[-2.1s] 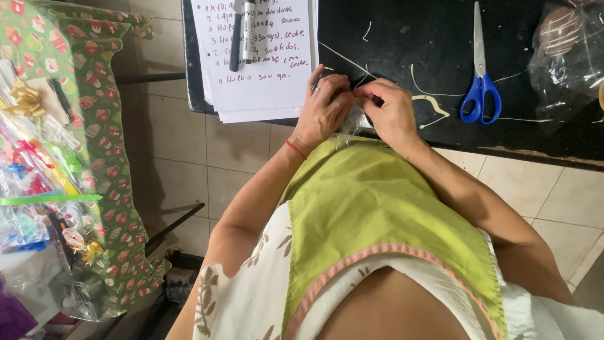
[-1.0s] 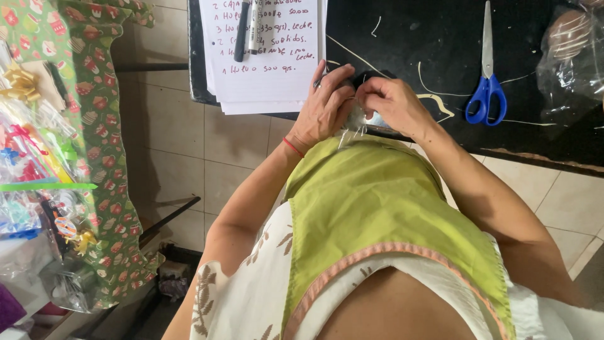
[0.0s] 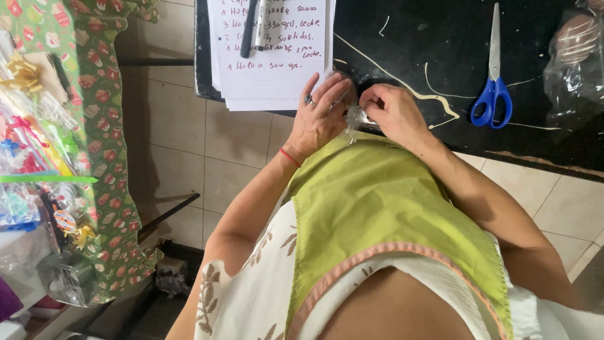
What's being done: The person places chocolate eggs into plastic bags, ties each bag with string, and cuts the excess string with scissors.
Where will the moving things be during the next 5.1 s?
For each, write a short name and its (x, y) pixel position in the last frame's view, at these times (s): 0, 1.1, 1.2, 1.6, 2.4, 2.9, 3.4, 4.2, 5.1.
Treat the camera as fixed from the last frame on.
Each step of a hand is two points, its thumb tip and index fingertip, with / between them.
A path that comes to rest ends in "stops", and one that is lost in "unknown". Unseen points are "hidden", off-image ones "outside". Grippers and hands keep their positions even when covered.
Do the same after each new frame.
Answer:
blue-handled scissors: (494, 81) (469, 87) (448, 99) (444, 120) (455, 112) (455, 110) (458, 113) (457, 115) (467, 104)
chocolate egg in clear plastic bag: (346, 97) (344, 85) (349, 83) (386, 67) (426, 43) (428, 41) (435, 43) stops
left hand: (345, 108)/(345, 106) (362, 101)/(334, 111) (360, 101)/(338, 115) (386, 77)/(386, 86) (424, 69)/(429, 74) (424, 67)/(422, 78) (431, 72)/(426, 85) stops
right hand: (365, 103)/(360, 100) (468, 118)/(474, 93) (455, 125)/(454, 103) (449, 156)/(439, 117) (451, 150)/(450, 109) (448, 151)/(449, 109) (450, 151)/(451, 109) (450, 152)/(450, 112) (449, 141)/(462, 94)

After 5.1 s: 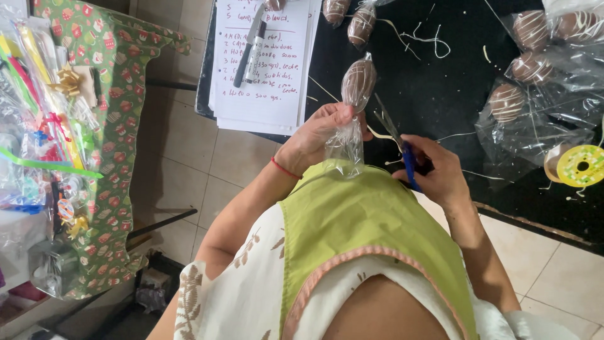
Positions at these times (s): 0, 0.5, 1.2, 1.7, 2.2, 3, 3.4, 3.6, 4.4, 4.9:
blue-handled scissors: (401, 144) (393, 153) (397, 151) (411, 138) (399, 155) (357, 167) (355, 160) (356, 158) (440, 160) (450, 142)
chocolate egg in clear plastic bag: (357, 93) (360, 94) (365, 103) (367, 106) (373, 107) (371, 106) (371, 106) (371, 106) (367, 111) (384, 119)
left hand: (355, 112)/(357, 122) (355, 111)/(359, 118) (359, 120)/(364, 126) (368, 120)/(365, 125) (354, 126)/(359, 119) (341, 127)/(343, 113) (345, 130)/(343, 129) (344, 131)/(341, 131) (349, 121)/(367, 123) (389, 128)/(389, 126)
right hand: (391, 175)/(404, 138) (388, 180)/(395, 147) (389, 178)/(396, 143) (398, 164)/(407, 142) (394, 188)/(399, 161) (358, 182)/(353, 182) (347, 172)/(348, 172) (347, 171)/(351, 170) (427, 184)/(447, 166) (390, 140)/(434, 124)

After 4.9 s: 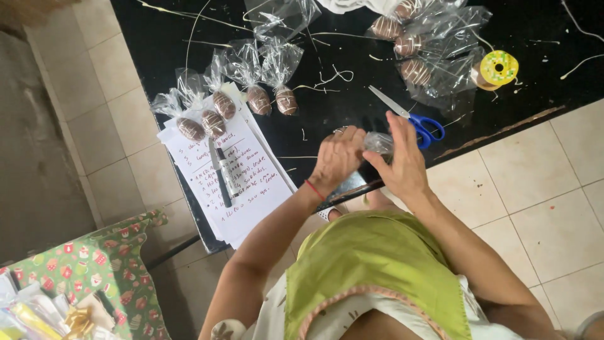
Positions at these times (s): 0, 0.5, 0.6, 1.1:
chocolate egg in clear plastic bag: (354, 140) (312, 138) (274, 136) (240, 146)
left hand: (362, 143)/(360, 142) (312, 149)/(307, 157) (278, 149)/(280, 157) (245, 151)/(245, 154)
right hand: (372, 147)/(390, 114) (469, 67)/(474, 70) (516, 52)/(525, 65) (487, 88)/(486, 57)

